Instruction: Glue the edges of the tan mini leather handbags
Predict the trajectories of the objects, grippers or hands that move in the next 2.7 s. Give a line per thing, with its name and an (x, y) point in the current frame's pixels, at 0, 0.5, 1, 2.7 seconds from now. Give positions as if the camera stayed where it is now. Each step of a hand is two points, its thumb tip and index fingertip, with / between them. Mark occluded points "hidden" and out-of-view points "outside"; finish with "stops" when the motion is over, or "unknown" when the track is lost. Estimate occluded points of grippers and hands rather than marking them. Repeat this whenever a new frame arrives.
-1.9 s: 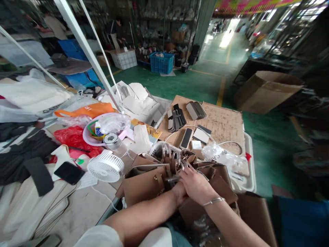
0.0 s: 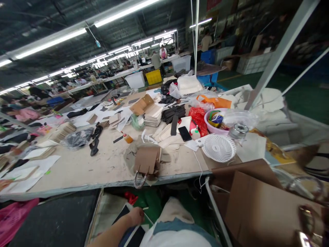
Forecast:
tan mini leather handbag: (147, 161) (146, 159) (147, 162) (95, 156)

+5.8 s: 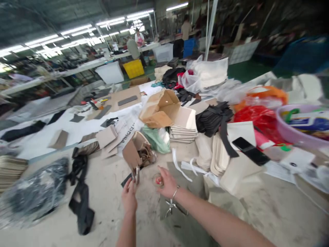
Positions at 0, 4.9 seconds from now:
amber glue bottle with red cap: (159, 181) (273, 208)
olive green cloth: (198, 206) (206, 204)
right hand: (156, 190)/(156, 166) (277, 222)/(280, 208)

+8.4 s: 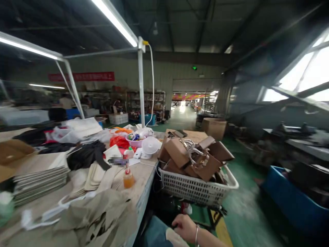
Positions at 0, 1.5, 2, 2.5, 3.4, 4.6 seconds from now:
tan mini leather handbag: (207, 167) (210, 165) (175, 189) outside outside outside
right hand: (179, 232)/(171, 229) (214, 149)/(212, 150) unknown

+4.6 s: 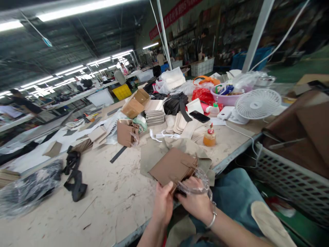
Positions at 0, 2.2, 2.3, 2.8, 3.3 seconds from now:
tan mini leather handbag: (172, 169) (153, 190) (155, 191) (154, 203) (152, 192)
left hand: (170, 180)/(166, 173) (138, 218)/(139, 215) (136, 221)/(137, 215) outside/(154, 235) (152, 216)/(155, 205)
right hand: (178, 192)/(181, 191) (160, 206)/(162, 207) (160, 209)/(162, 209) (160, 232)/(156, 219) (163, 212)/(161, 198)

